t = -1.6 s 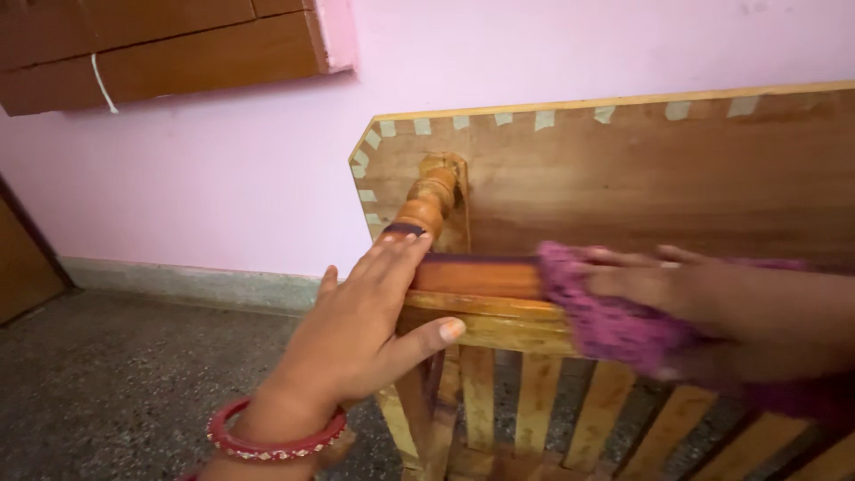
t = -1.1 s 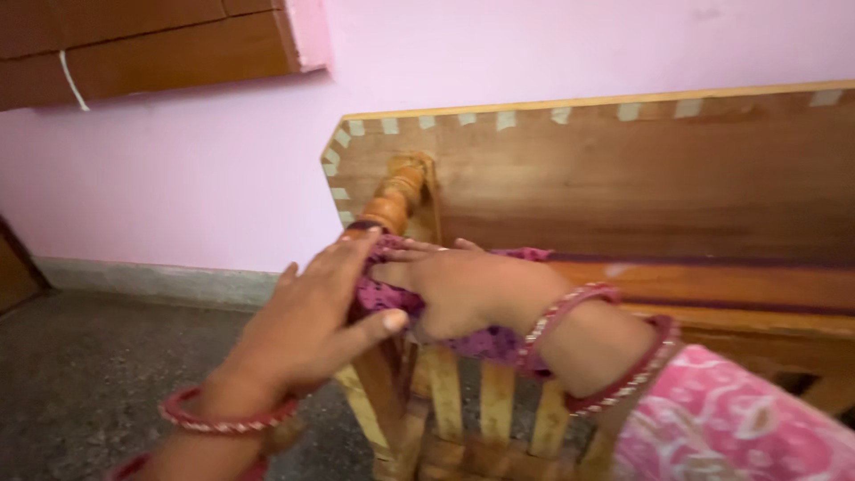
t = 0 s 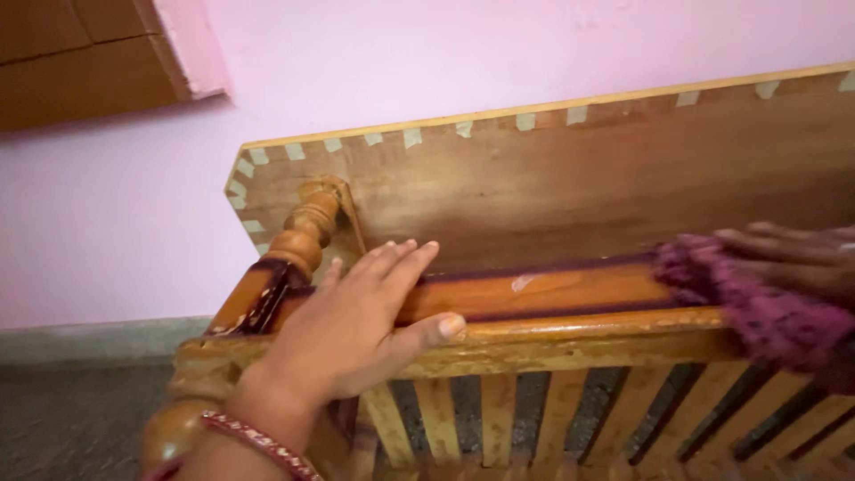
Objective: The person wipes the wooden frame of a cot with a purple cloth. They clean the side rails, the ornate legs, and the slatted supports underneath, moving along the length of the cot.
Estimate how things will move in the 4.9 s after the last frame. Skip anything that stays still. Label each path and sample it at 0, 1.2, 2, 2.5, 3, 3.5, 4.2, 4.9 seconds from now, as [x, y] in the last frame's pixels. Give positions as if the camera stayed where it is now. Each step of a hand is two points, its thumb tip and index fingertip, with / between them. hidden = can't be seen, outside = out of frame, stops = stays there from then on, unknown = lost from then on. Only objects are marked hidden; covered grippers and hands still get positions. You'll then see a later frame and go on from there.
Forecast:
purple patterned cloth: [755, 305] outside [788, 268] outside outside outside [726, 283] [761, 273]
left hand: [456, 322]/[425, 245] [562, 274]/[526, 231] [701, 259]/[633, 220] [651, 273]/[613, 230] [633, 288]/[600, 243] [681, 278]/[621, 225] [678, 270]/[623, 232] [664, 281]/[608, 234]
right hand: [781, 369]/[730, 285] outside/[844, 277] [634, 329]/[624, 273] outside outside unknown

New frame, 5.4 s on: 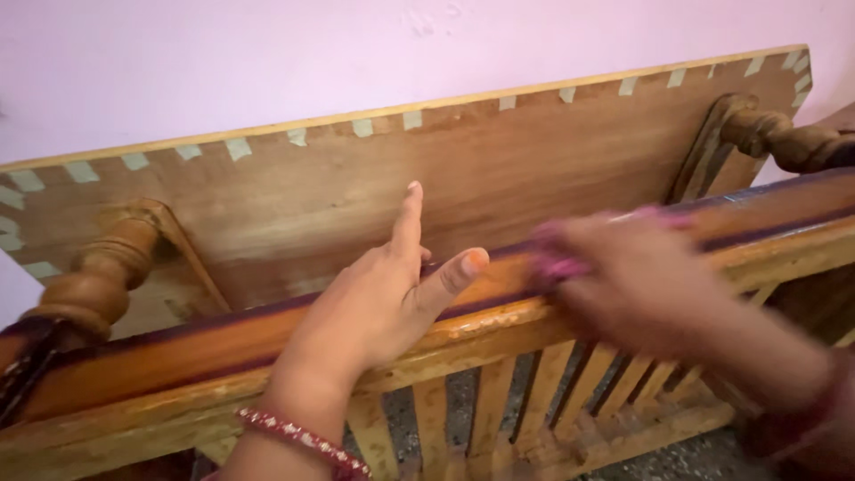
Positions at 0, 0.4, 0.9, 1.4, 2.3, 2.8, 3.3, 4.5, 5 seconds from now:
purple patterned cloth: [568, 254] [637, 220] [713, 183] [825, 150] [426, 252] hidden hidden [102, 318] [401, 304]
left hand: [478, 260]/[399, 189] [451, 242]/[382, 189] [466, 259]/[423, 208] [484, 293]/[433, 238] [460, 248]/[412, 204] [467, 272]/[413, 212] [393, 250]/[341, 196] [0, 310]/outside [119, 329]/[75, 307]
right hand: [564, 268]/[553, 267] [410, 297]/[378, 263] [708, 194]/[694, 207] [813, 159]/[807, 168] [454, 271]/[436, 263] [752, 165]/[737, 165] [663, 168]/[653, 169] [61, 434]/[93, 398] [428, 347]/[401, 302]

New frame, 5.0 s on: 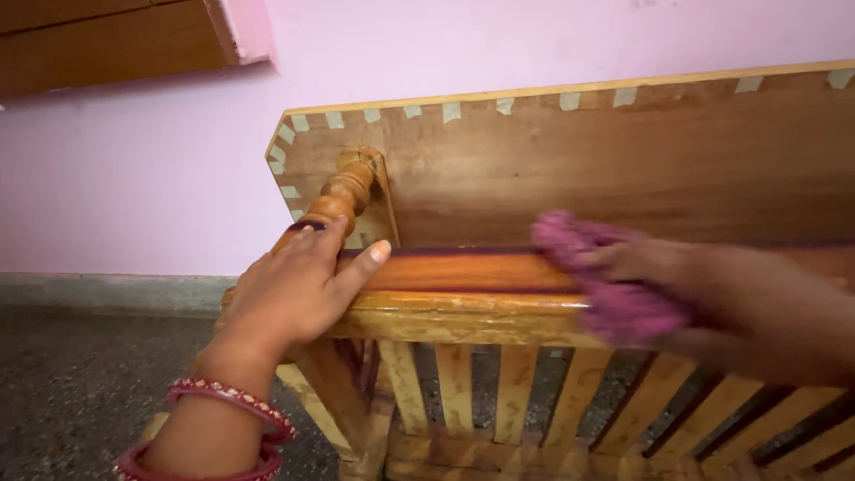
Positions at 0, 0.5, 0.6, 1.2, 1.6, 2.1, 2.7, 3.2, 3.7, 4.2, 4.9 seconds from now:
purple patterned cloth: [608, 283] [728, 247] [619, 251] [413, 285] [422, 308] [389, 263] hidden hidden [576, 254] [409, 265] [369, 251]
left hand: [385, 245]/[341, 225] [348, 214]/[308, 189] [328, 203]/[294, 185] [275, 186]/[269, 180] [280, 187]/[274, 173] [264, 177]/[289, 176] [292, 196]/[278, 180] [315, 191]/[286, 181] [337, 224]/[341, 218] [299, 190]/[298, 178] [363, 230]/[321, 202]
right hand: [636, 331]/[604, 282] [708, 270]/[703, 254] [639, 278]/[635, 266] [310, 247]/[317, 234] [336, 273]/[324, 260] [371, 282]/[358, 278] [299, 241]/[297, 234] [348, 276]/[338, 266] [585, 259]/[566, 257] [428, 298]/[397, 274] [370, 268]/[368, 260]

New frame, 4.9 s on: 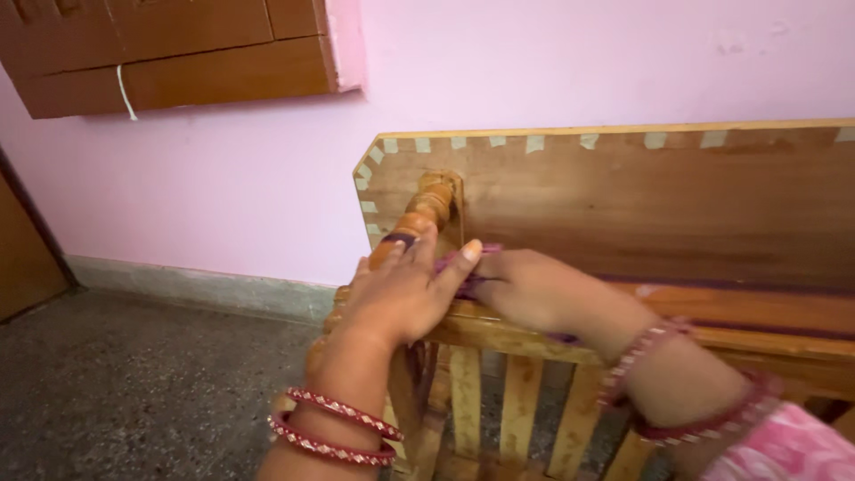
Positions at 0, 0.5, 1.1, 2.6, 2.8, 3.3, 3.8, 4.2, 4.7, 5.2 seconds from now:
purple patterned cloth: [470, 270] outside [511, 278] hidden [538, 283] [576, 286] [619, 290] outside outside [756, 333]
left hand: [477, 250]/[429, 222] [458, 276]/[442, 247] [453, 254]/[425, 222] [442, 234]/[400, 205] [436, 231]/[392, 203] [448, 235]/[407, 207] [458, 260]/[435, 248] [549, 252]/[519, 242] [625, 244]/[584, 230] [618, 217]/[555, 218]
right hand: [474, 285]/[466, 278] [819, 287]/[799, 269] [503, 315]/[498, 271] unknown

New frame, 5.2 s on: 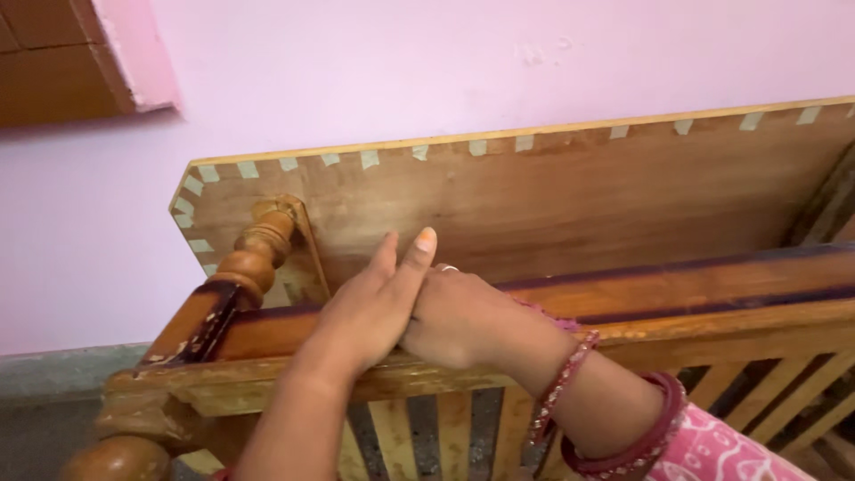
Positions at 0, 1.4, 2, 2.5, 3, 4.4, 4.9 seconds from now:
purple patterned cloth: [558, 321] [823, 258] [604, 321] [841, 261] outside outside outside
left hand: [422, 234]/[384, 233] [474, 272]/[416, 261] [447, 245]/[426, 257] [424, 280]/[395, 274] [609, 285]/[579, 250] [688, 268]/[620, 244] [710, 264]/[606, 233]
right hand: [400, 321]/[400, 314] [835, 285]/[836, 290] [445, 334]/[448, 318] outside outside outside outside

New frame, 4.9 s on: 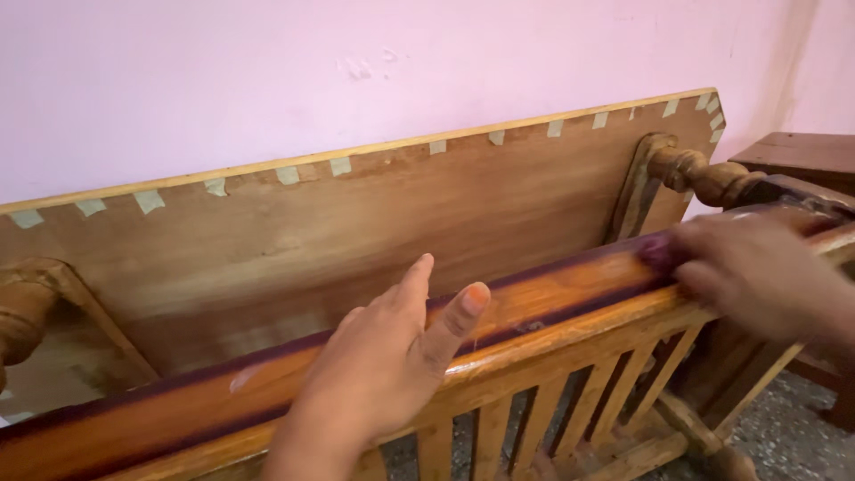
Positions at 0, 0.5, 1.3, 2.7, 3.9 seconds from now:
purple patterned cloth: [659, 250] [533, 276] [715, 209] [473, 299] [501, 288]
left hand: [481, 297]/[410, 261] [449, 275]/[366, 241] [455, 277]/[379, 246] [395, 275]/[405, 271] [314, 230]/[365, 273]
right hand: [686, 267]/[674, 265] [423, 326]/[403, 308] [728, 195]/[716, 195] [512, 276]/[507, 275] [542, 172]/[532, 230]

